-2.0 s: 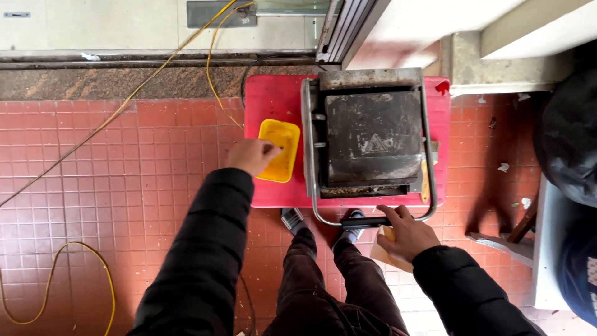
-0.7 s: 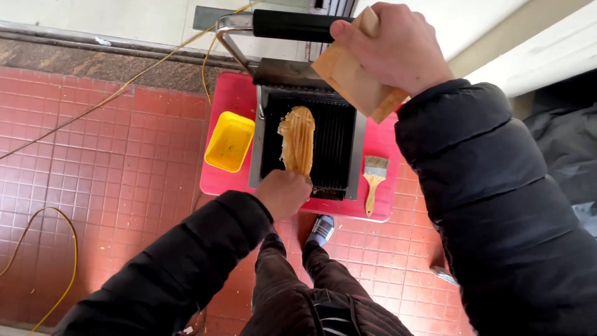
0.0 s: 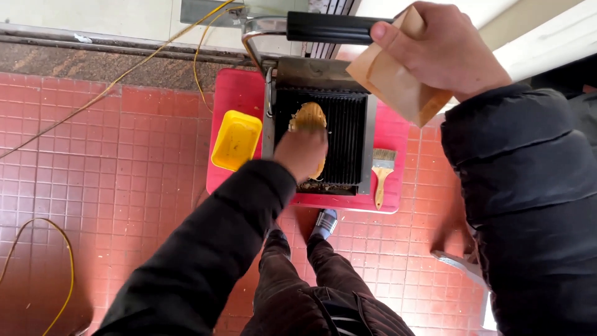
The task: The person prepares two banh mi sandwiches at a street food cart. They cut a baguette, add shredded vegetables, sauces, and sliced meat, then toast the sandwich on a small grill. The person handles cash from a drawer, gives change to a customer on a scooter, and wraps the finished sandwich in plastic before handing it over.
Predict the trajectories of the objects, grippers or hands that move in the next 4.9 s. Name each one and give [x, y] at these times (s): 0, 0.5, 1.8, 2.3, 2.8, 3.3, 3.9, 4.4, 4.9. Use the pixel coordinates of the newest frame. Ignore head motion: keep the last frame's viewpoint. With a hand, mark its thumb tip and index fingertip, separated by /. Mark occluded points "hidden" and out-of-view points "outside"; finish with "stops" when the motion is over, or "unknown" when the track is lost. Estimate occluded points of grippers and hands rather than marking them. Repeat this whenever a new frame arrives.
dark-handled basting brush: [308, 131] [233, 155] hidden hidden [239, 155] stops
sandwich grill lid with black handle: [322, 54] [310, 94] hidden hidden [256, 160] [318, 145] [333, 102] [326, 103] [312, 155]
brown paper sleeve: [396, 79] [409, 163] hidden hidden hidden [340, 210] [440, 76] [431, 70] [348, 222]
toasted banh mi sandwich: [309, 138] [309, 138] [309, 138] [309, 138] [309, 138] [309, 138] [309, 138] [312, 152] [215, 276]
slotted metal tongs: hidden hidden outside outside outside [214, 312] [292, 204] [306, 182] [226, 311]
left hand: [316, 147]/[312, 152] [234, 170]/[242, 155] outside outside outside [237, 301]/[229, 285] [299, 211]/[301, 226] [311, 197]/[315, 198] [244, 327]/[243, 310]
right hand: [379, 26]/[408, 35] [378, 134]/[396, 145] unknown

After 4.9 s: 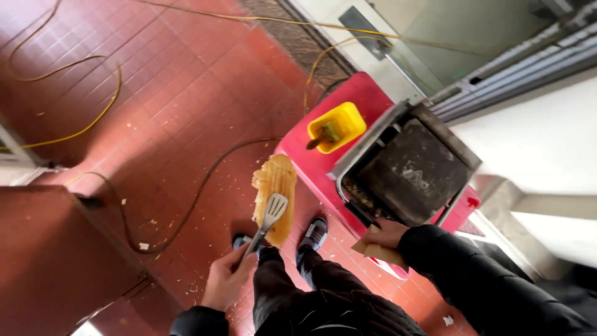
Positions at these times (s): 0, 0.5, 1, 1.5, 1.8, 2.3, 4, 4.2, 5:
brown paper sleeve: [378, 248] [294, 214] [82, 294] outside outside outside hidden hidden outside
toasted banh mi sandwich: [275, 199] [152, 253] outside outside outside outside hidden hidden outside
slotted metal tongs: [261, 231] [183, 278] outside outside outside outside outside outside hidden
left hand: [253, 257]/[255, 245] [193, 299]/[202, 282] outside outside outside outside outside outside outside
right hand: [359, 237]/[367, 232] [300, 187]/[296, 194] [69, 288]/[78, 279] outside outside outside unknown

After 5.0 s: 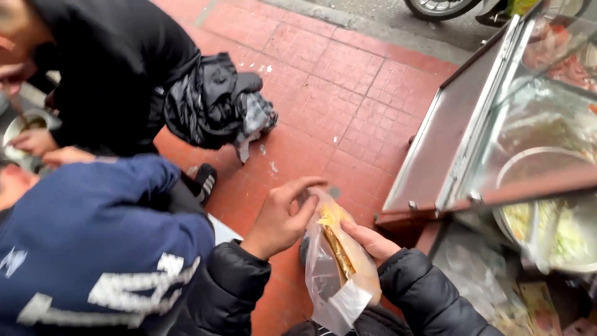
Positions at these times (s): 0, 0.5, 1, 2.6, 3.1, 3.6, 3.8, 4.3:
brown paper sleeve: [353, 261] [362, 42] outside hidden hidden hidden hidden hidden
toasted banh mi sandwich: [342, 252] [362, 42] outside hidden hidden hidden hidden hidden
clear plastic bag: [338, 266] [355, 38] outside hidden hidden hidden hidden hidden
metal cash drawer: [504, 294] [504, 294] [504, 294] [504, 294] [504, 294] [504, 294] [504, 294] [530, 319]
left hand: [318, 197]/[328, 180] [345, 11]/outside outside outside outside/[445, 15] [329, 218]/[327, 257] outside outside
right hand: [343, 221]/[327, 237] [367, 17]/[364, 37] outside unknown

